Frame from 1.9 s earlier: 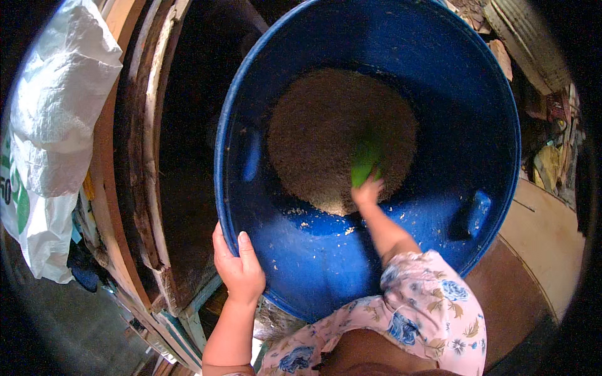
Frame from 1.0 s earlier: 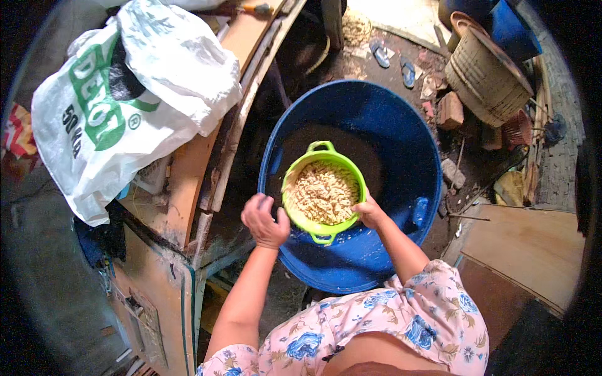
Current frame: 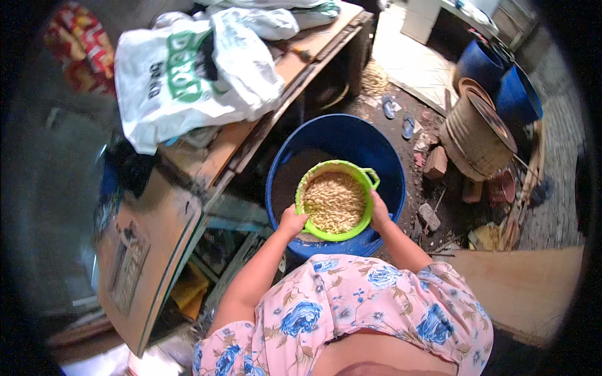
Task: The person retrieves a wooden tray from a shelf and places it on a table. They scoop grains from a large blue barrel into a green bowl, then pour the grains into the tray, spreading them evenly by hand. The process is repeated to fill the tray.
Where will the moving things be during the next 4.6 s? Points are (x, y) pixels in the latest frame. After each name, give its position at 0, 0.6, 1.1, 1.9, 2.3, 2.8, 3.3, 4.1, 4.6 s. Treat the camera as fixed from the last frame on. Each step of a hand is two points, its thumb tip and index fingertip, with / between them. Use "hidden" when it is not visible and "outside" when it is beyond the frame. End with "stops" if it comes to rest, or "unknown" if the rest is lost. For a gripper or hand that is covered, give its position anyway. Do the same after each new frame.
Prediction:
green plastic bowl: (336, 199) (325, 195) (323, 200) (334, 220) (344, 236) (344, 269) (288, 294) (269, 321) (273, 314)
left hand: (308, 215)/(307, 206) (289, 245)/(289, 216) (322, 237)/(290, 217) (330, 250)/(300, 229) (340, 267)/(308, 243) (341, 306)/(308, 279) (286, 324)/(257, 303) (264, 347)/(241, 321) (272, 343)/(247, 318)
right hand: (371, 189)/(360, 186) (370, 196)/(341, 154) (363, 188)/(337, 140) (366, 201)/(349, 161) (377, 215)/(359, 172) (377, 247)/(355, 195) (314, 274)/(294, 224) (290, 308)/(269, 256) (305, 302)/(283, 247)

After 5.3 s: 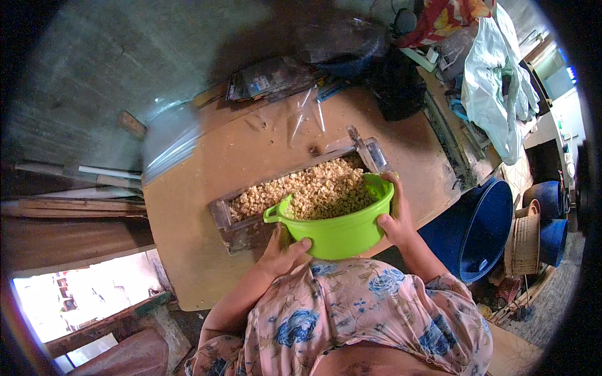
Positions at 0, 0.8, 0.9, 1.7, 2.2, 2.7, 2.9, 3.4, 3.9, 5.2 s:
green plastic bowl: (336, 218) (350, 201) (337, 199) (222, 184) (193, 201) (167, 209) (166, 219) (166, 214) stops
left hand: (309, 242)/(302, 214) (257, 204)/(301, 190) (258, 197)/(287, 187) (219, 218)/(193, 201) (190, 230)/(178, 215) (171, 230)/(164, 227) (171, 240)/(168, 235) (172, 238)/(172, 234) (225, 227)/(214, 223) (242, 210)/(242, 212)
right hand: (380, 222)/(388, 174) (398, 229)/(403, 183) (390, 225)/(396, 184) (218, 196)/(212, 203) (192, 170)/(179, 181) (224, 155)/(219, 168) (227, 188)/(228, 185) (239, 192)/(232, 189) (237, 204)/(231, 205) (228, 187)/(223, 187)

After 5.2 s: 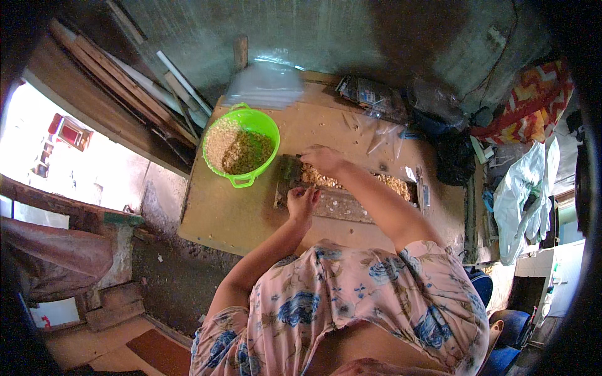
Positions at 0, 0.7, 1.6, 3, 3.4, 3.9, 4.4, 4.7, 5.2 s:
green plastic bowl: (241, 144) (241, 144) (241, 144) (241, 144) (241, 144) (241, 144) (230, 147) (228, 146) (268, 117)
left hand: (309, 188)/(308, 189) (306, 188)/(295, 187) (313, 192)/(314, 187) (312, 191)/(315, 187) (313, 196)/(317, 188) (296, 189)/(298, 179) (206, 159)/(201, 161) (211, 165)/(213, 168) (250, 139)/(254, 135)
right hand: (310, 163)/(304, 161) (316, 183)/(309, 174) (340, 173)/(333, 170) (364, 192)/(358, 181) (393, 193)/(390, 184) (402, 193)/(397, 183) (399, 197)/(393, 188) (403, 196)/(401, 187) (412, 199)/(416, 194)

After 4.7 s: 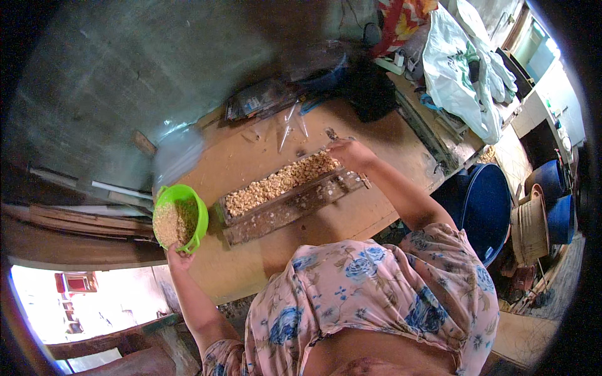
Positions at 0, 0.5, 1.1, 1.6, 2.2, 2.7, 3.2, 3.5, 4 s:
green plastic bowl: (180, 218) (186, 178) (280, 144) (284, 147) (267, 154) (271, 159) (257, 143) (240, 139) (239, 144)
left hand: (174, 243)/(179, 243) (180, 207)/(183, 201) (256, 164)/(256, 154) (260, 166)/(246, 160) (244, 174)/(239, 170) (252, 178)/(240, 176) (236, 156)/(230, 163) (224, 149)/(223, 161) (222, 149)/(229, 153)
right hand: (337, 161)/(329, 154) (350, 156)/(352, 149) (288, 147)/(290, 142) (283, 143)/(268, 144) (342, 131)/(338, 134) (339, 124)/(335, 126) (340, 143)/(339, 139) (340, 154)/(339, 150) (343, 163)/(341, 161)

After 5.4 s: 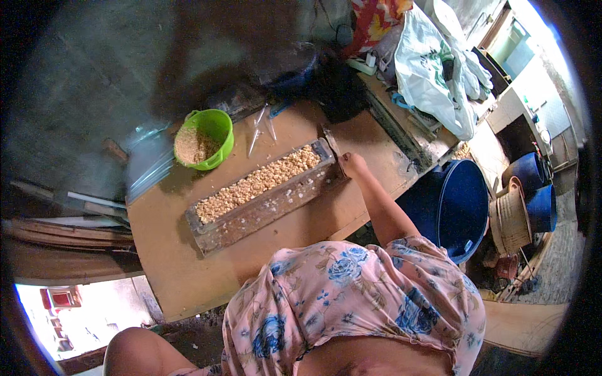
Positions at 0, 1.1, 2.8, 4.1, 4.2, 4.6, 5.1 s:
flat wooden stick: (333, 148) (293, 189) (351, 147) (337, 145) stops
right hand: (337, 159)/(343, 160) (311, 195)/(311, 200) (355, 160)/(356, 158) (313, 176)/(297, 157) (320, 174)/(306, 152) (320, 171)/(311, 162) (320, 173)/(314, 159)

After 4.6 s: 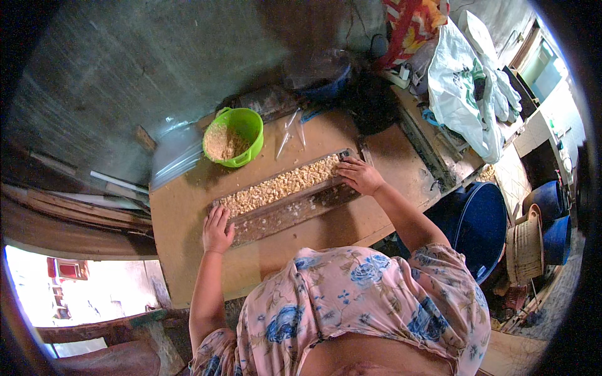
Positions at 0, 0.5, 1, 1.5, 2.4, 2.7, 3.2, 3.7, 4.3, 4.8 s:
clear plastic tray liner: (281, 186) (281, 186) (282, 190) (282, 188) (283, 189) (290, 184) stops
left hand: (231, 226)/(226, 210) (235, 227)/(230, 213) (226, 209)/(224, 207) (227, 207)/(222, 201) (225, 210)/(224, 206) (257, 199)/(259, 187) (268, 198)/(267, 189) (278, 195)/(278, 178) (270, 194)/(276, 181) (271, 198)/(277, 191)
right hand: (346, 179)/(339, 170) (345, 182)/(341, 168) (342, 177)/(339, 165) (339, 164)/(335, 150) (343, 163)/(343, 161) (338, 167)/(333, 156) (337, 174)/(331, 168) (367, 173)/(364, 165) (433, 186)/(434, 188) (429, 169)/(428, 168)

